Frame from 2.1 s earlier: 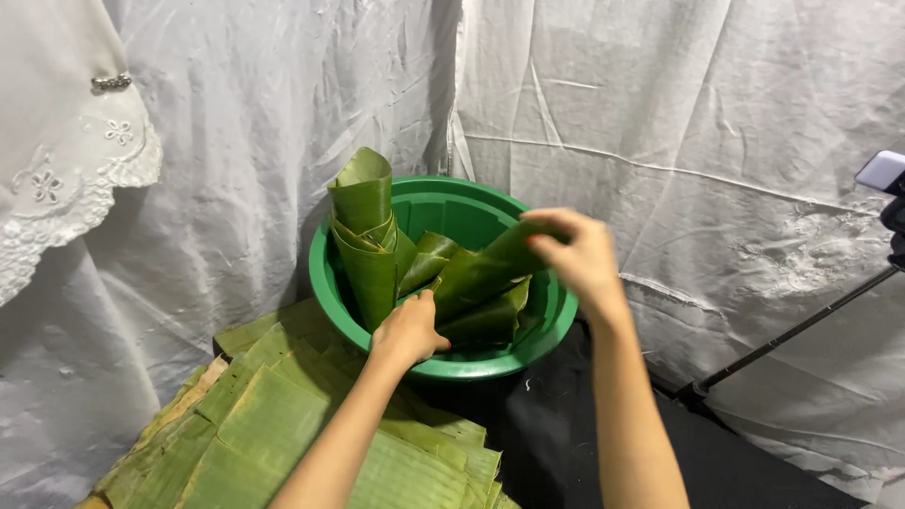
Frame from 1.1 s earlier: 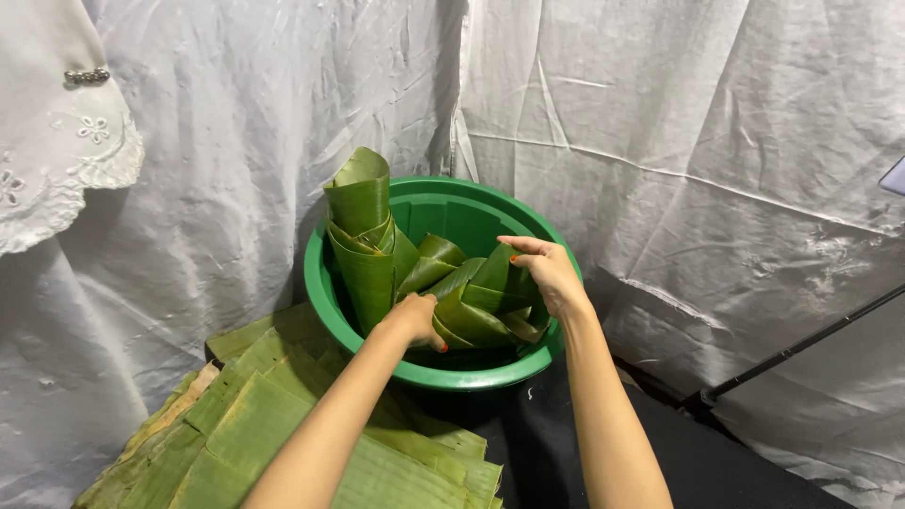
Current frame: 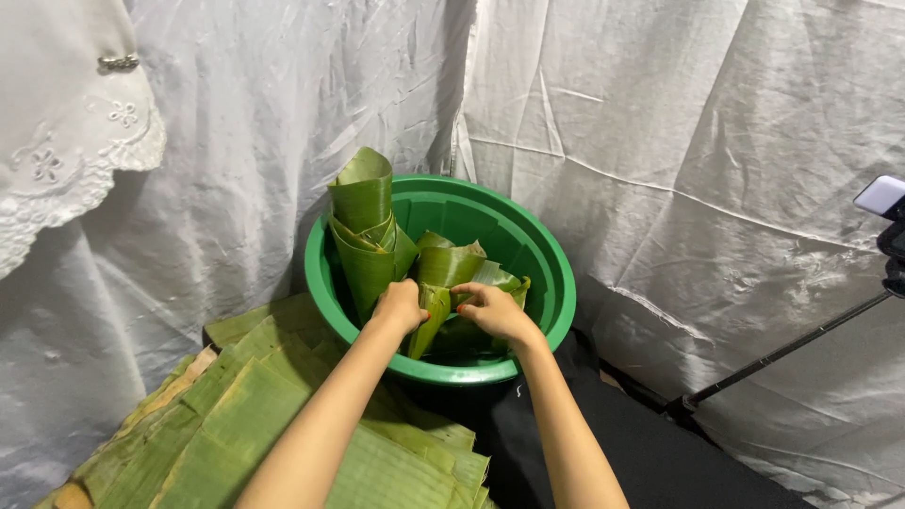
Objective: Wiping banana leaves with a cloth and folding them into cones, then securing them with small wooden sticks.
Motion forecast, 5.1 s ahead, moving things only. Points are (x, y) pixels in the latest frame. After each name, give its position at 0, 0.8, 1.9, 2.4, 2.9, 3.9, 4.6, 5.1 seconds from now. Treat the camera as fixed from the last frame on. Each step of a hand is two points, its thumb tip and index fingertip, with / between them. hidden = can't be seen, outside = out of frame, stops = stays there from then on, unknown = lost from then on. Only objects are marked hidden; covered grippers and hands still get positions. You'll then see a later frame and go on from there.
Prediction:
banana leaf sheet: (346, 452) (346, 452) outside outside outside outside outside outside
nested banana leaf cones: (440, 290) (424, 279) stops
left hand: (428, 317)/(410, 297) (168, 482)/(162, 451) outside/(198, 483) outside outside outside outside outside
right hand: (463, 313)/(452, 294) (459, 502)/(455, 487) outside outside outside outside outside outside

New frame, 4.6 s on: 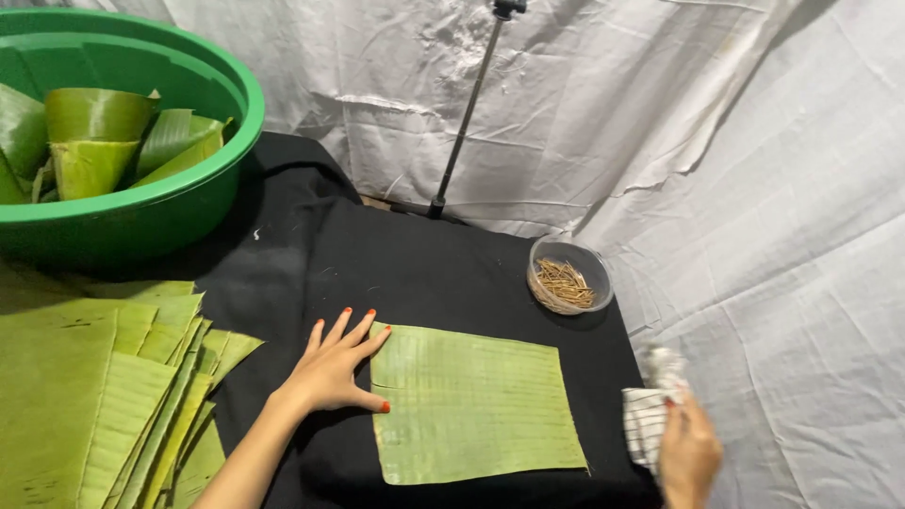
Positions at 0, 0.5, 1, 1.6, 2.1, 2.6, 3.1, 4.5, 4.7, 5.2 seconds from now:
banana leaf sheet: (474, 403) (474, 403) (474, 403) (474, 403) (474, 403) (474, 403) (478, 416) (502, 416) (505, 402) (483, 408)
white checkered cloth: (653, 410) (460, 383) (517, 378) (429, 369) (567, 405) (649, 419) stops
left hand: (382, 411)/(387, 329) (380, 413)/(382, 329) (383, 414)/(377, 327) (371, 408)/(374, 327) (372, 414)/(374, 331) (376, 398)/(385, 326) (377, 370)/(377, 333) (387, 382)/(395, 379) (390, 367)/(392, 375) (371, 373)/(378, 367)
right hand: (672, 409)/(682, 391) (428, 401)/(442, 357) (494, 381)/(504, 348) (398, 382)/(404, 342) (524, 398)/(532, 374) (602, 408)/(602, 389) (553, 397)/(570, 375) (602, 388)/(595, 375) (613, 382)/(612, 367) (584, 414)/(572, 410)

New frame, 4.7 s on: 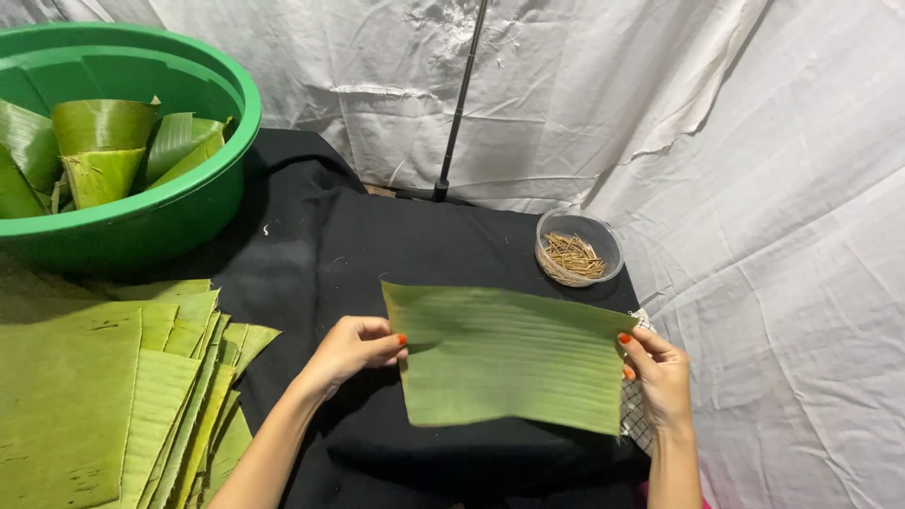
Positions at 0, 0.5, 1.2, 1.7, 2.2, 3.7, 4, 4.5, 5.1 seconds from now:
banana leaf sheet: (509, 356) (486, 362) (476, 356) (476, 356) (476, 356) (476, 356) (476, 356) (463, 359) (460, 362)
white checkered cloth: (636, 403) (636, 403) (634, 366) (502, 352) (450, 332) (639, 366) (645, 371) stops
left hand: (402, 340)/(405, 348) (384, 348)/(391, 342) (398, 393)/(408, 332) (402, 395)/(403, 322) (394, 410)/(399, 318) (398, 406)/(396, 316) (401, 391)/(400, 327) (397, 355)/(401, 340) (389, 352)/(399, 344)
right hand: (626, 342)/(624, 327) (598, 376)/(586, 372) (634, 363)/(644, 334) (498, 344)/(519, 311) (426, 347)/(448, 303) (628, 360)/(636, 331) (572, 372)/(591, 355) (562, 371)/(581, 347) (584, 359)/(578, 348)

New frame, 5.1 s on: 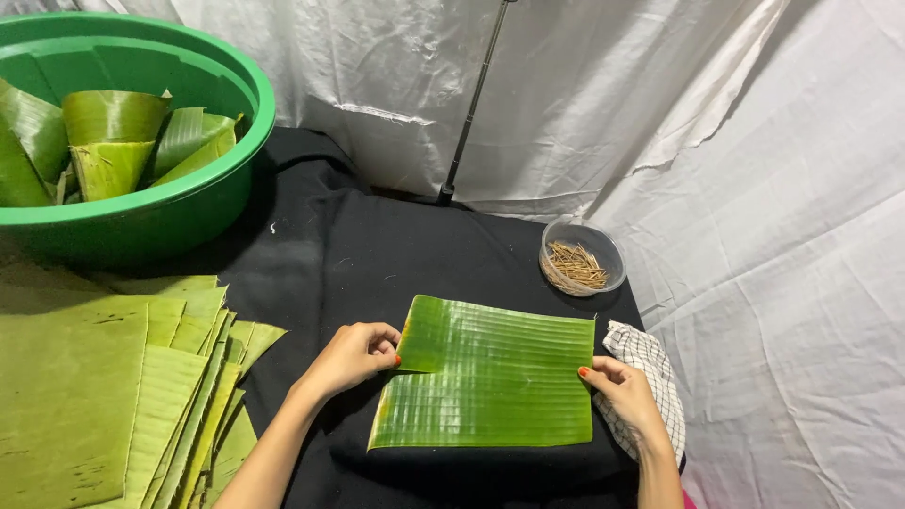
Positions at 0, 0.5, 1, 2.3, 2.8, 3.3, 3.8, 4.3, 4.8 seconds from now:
banana leaf sheet: (489, 375) (509, 373) (534, 363) (495, 339) (501, 352) (516, 345) (512, 340) (484, 345) (467, 351)
left hand: (394, 360)/(403, 352) (403, 375)/(416, 357) (397, 348)/(407, 334) (419, 349)/(395, 366) (420, 349)/(424, 353) (421, 369)/(426, 369) (432, 365)/(431, 351) (444, 352)/(436, 369) (449, 353)/(456, 375)
right hand: (583, 375)/(576, 365) (606, 365)/(596, 355) (637, 365)/(618, 365) (576, 380)/(572, 351) (542, 434)/(563, 350) (566, 394)/(569, 371) (564, 402)/(563, 368) (484, 426)/(486, 376) (497, 403)/(490, 353)

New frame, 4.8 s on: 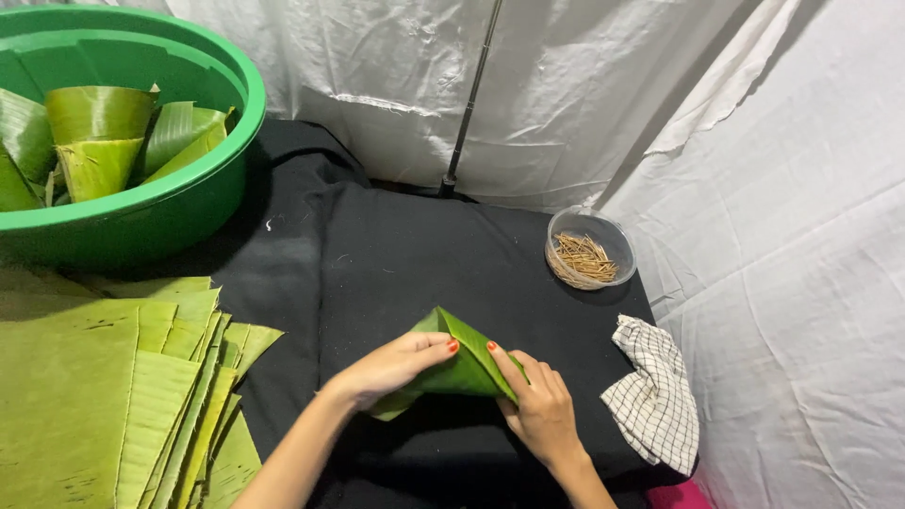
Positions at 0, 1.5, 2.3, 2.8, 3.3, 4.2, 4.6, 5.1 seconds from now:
banana leaf sheet: (455, 365) (453, 362) (469, 340) (454, 331) (471, 331) (485, 344) (469, 366) (471, 365)
left hand: (452, 347)/(459, 369) (436, 341)/(416, 367) (433, 383)/(447, 343) (450, 344)/(450, 336) (459, 376)/(459, 369) (424, 341)/(438, 323) (442, 369)/(432, 346) (436, 373)/(417, 389)
right hand: (503, 395)/(495, 346) (468, 418)/(490, 367) (506, 396)/(501, 351) (481, 375)/(499, 351) (484, 397)/(497, 347) (501, 391)/(533, 325) (490, 408)/(512, 338) (544, 385)/(534, 347)

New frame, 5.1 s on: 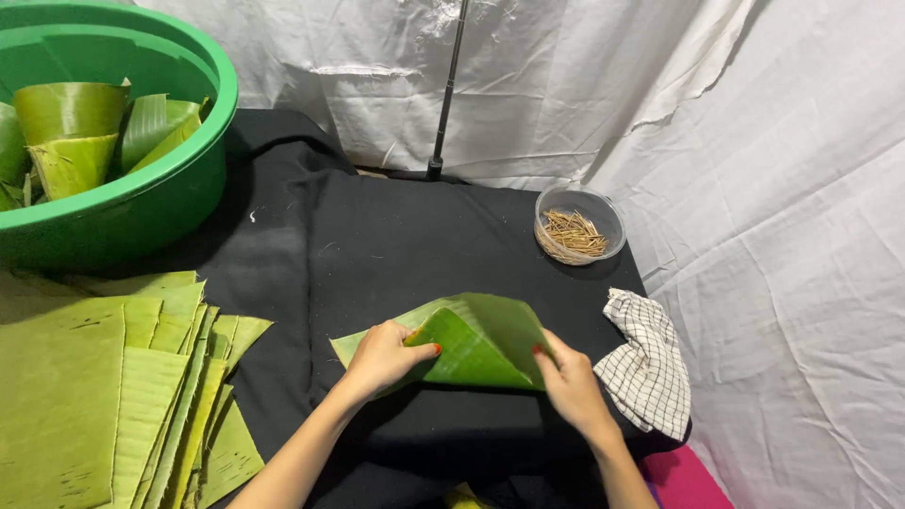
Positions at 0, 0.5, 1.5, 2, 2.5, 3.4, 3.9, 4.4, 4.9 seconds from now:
banana leaf sheet: (467, 342) (448, 351) (455, 329) (452, 315) (450, 315) (464, 332) (476, 333) stops
left hand: (431, 352)/(414, 369) (433, 338)/(434, 352) (450, 347)/(453, 332) (453, 339)/(457, 337) (452, 333)/(456, 336) (475, 343)/(476, 346) (469, 330)/(476, 338) (475, 339)/(461, 363) (470, 339)/(458, 360)
right hand: (540, 358)/(529, 322) (466, 394)/(466, 339) (489, 386)/(486, 340) (488, 389)/(500, 323) (502, 368)/(514, 325) (468, 391)/(489, 321) (495, 378)/(506, 349) (485, 374)/(509, 361) (478, 390)/(491, 364)

